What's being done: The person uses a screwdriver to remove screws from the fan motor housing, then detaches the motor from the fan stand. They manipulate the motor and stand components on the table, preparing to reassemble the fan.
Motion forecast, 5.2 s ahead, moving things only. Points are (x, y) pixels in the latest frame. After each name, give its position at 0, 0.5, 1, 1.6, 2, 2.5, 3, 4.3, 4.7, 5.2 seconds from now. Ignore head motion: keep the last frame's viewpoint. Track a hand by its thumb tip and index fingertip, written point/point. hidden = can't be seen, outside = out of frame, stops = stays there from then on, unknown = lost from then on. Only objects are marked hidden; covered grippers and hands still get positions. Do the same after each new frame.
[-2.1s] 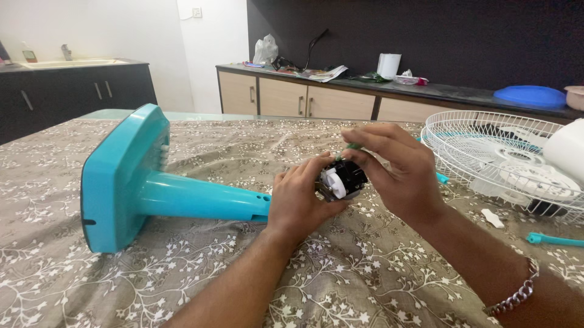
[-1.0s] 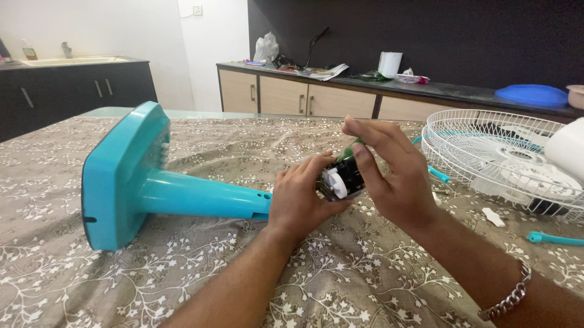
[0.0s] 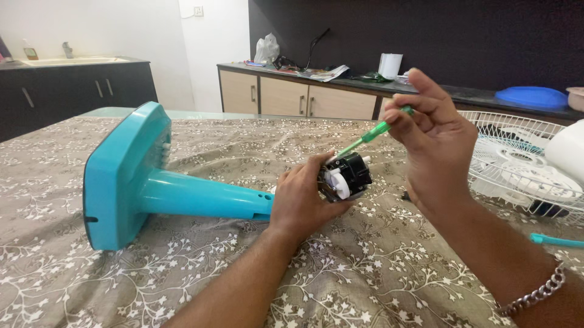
green screwdriver: (372, 134) (402, 123) (373, 141) (368, 151) (370, 148) (367, 150) (341, 158) (363, 154) (353, 158) (356, 156)
left hand: (353, 203)/(330, 157) (352, 204)/(335, 161) (355, 205)/(330, 158) (354, 205)/(331, 158) (356, 206)/(331, 160) (353, 202)/(332, 159) (352, 201)/(331, 159) (352, 209)/(340, 163) stops
right hand: (393, 112)/(405, 78) (419, 94)/(423, 88) (384, 127)/(394, 116) (355, 158)/(367, 144) (357, 157)/(372, 142) (354, 153)/(370, 134) (349, 164)/(346, 143) (361, 164)/(358, 136) (348, 169)/(347, 146) (345, 166)/(345, 141)

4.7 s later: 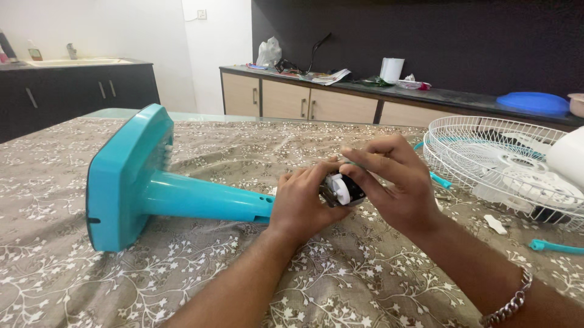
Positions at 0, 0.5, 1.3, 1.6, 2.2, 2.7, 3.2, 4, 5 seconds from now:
green screwdriver: (351, 162) (354, 160) (384, 137) (391, 129) (372, 148) (378, 168) (374, 214) (376, 195) (371, 201)
left hand: (349, 211)/(337, 167) (348, 211)/(334, 167) (349, 216)/(327, 147) (347, 209)/(323, 154) (350, 211)/(330, 163) (349, 210)/(335, 164) (342, 225)/(345, 169) (343, 221)/(344, 170) (342, 219)/(340, 172)
right hand: (346, 173)/(345, 150) (343, 170)/(344, 146) (384, 126)/(393, 107) (407, 116)/(406, 99) (383, 138)/(379, 127) (366, 178)/(386, 169) (388, 220)/(388, 225) (374, 200)/(380, 199) (372, 208)/(381, 209)

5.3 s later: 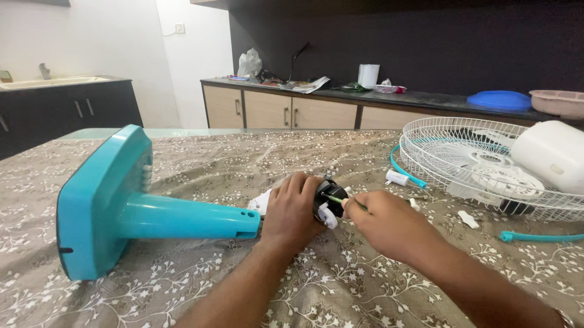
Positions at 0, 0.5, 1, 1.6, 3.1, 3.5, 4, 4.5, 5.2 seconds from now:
green screwdriver: (349, 203) (344, 202) (342, 206) (341, 205) (343, 207) (337, 205) (337, 204) (337, 205) (367, 215)
right hand: (352, 208)/(362, 231) (351, 208)/(344, 222) (344, 211)/(358, 220) (352, 205)/(359, 223) (344, 214)/(351, 216) (341, 211)/(334, 225) (344, 206)/(360, 222) (343, 207)/(354, 226) (368, 207)/(363, 225)

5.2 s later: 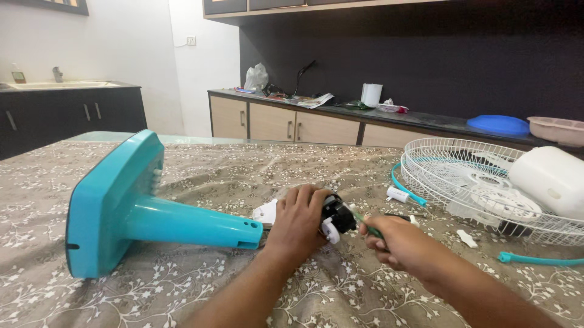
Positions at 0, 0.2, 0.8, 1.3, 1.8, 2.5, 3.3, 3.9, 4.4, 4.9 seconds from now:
fan motor with black gearbox: (334, 215) (330, 217) (336, 213) (330, 221) (330, 213) (332, 211) (327, 215) (326, 215) (323, 217) (323, 223)
green screwdriver: (370, 230) (394, 220) (408, 249) (405, 262) stops
black plastic gearbox cover: (398, 217) (398, 217) (398, 217) (398, 217) (398, 217) (398, 217) (398, 217) (398, 217) (396, 217) (370, 196)
left hand: (324, 236)/(328, 193) (321, 240)/(329, 194) (313, 226)/(345, 193) (293, 221)/(336, 204) (345, 245)/(336, 210) (322, 234)/(328, 201) (310, 231)/(309, 189) (332, 230)/(308, 187) (328, 236)/(305, 192) (295, 187)/(299, 195)
right hand: (372, 221)/(367, 239) (402, 222)/(398, 236) (394, 254)/(410, 240) (395, 223)/(401, 225) (408, 226)/(417, 219) (412, 224)/(423, 212) (430, 69)/(424, 51) (428, 99)/(420, 93) (399, 226)/(400, 213) (373, 207)/(366, 197)

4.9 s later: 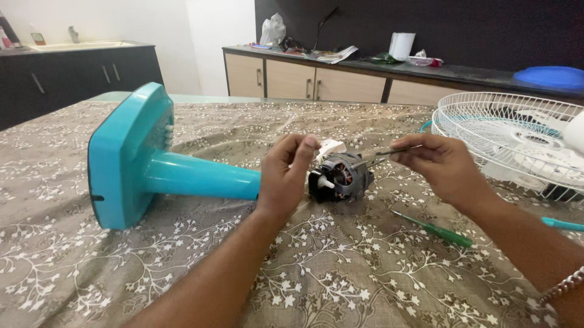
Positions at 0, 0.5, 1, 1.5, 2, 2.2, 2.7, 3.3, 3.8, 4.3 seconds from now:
fan motor with black gearbox: (342, 178) (342, 178) (342, 178) (342, 175) (340, 174) (339, 173) (339, 172) (342, 174) (349, 163) (348, 170)
black plastic gearbox cover: (399, 150) (346, 168) (339, 169) (334, 182) (332, 180) (331, 182) (331, 180) (322, 178) (326, 168) (327, 171)
teal fan stand: (154, 167) (154, 167) (154, 167) (154, 167) (154, 167) (154, 167) (154, 167) (154, 167) (166, 167) (167, 164)
left hand: (312, 139)/(316, 149) (336, 183)/(334, 149) (329, 177)/(325, 164) (322, 203)/(330, 165) (336, 198)/(326, 167) (341, 207)/(330, 165) (344, 200)/(325, 166) (327, 189)/(316, 161) (327, 181)/(320, 161) (333, 183)/(324, 163)
right hand: (401, 163)/(393, 152) (364, 168)/(356, 151) (356, 176)/(349, 162) (348, 184)/(343, 174) (351, 181)/(343, 173) (350, 184)/(342, 174) (354, 180)/(351, 172) (373, 153)/(375, 150) (379, 148)/(368, 148) (386, 154)/(380, 162)

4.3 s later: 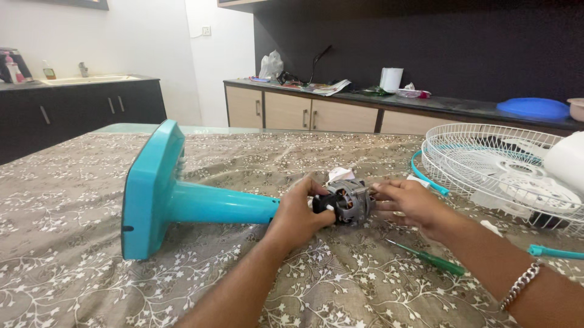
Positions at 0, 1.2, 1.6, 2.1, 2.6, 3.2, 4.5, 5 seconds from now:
black plastic gearbox cover: (324, 204) (329, 204) (329, 205) (331, 203) (331, 206) (334, 211) (334, 205) (335, 203)
left hand: (330, 215)/(321, 196) (334, 218)/(327, 194) (335, 219)/(328, 197) (334, 215)/(331, 195) (337, 219)/(329, 199) (336, 215)/(336, 188) (339, 212)/(341, 193) (338, 212)/(342, 192)
right hand: (379, 187)/(373, 194) (455, 221)/(452, 215) (433, 232)/(433, 227) (439, 224)/(434, 222) (373, 215)/(372, 213) (340, 237)/(339, 233) (340, 229)/(342, 229) (338, 229)/(345, 228)

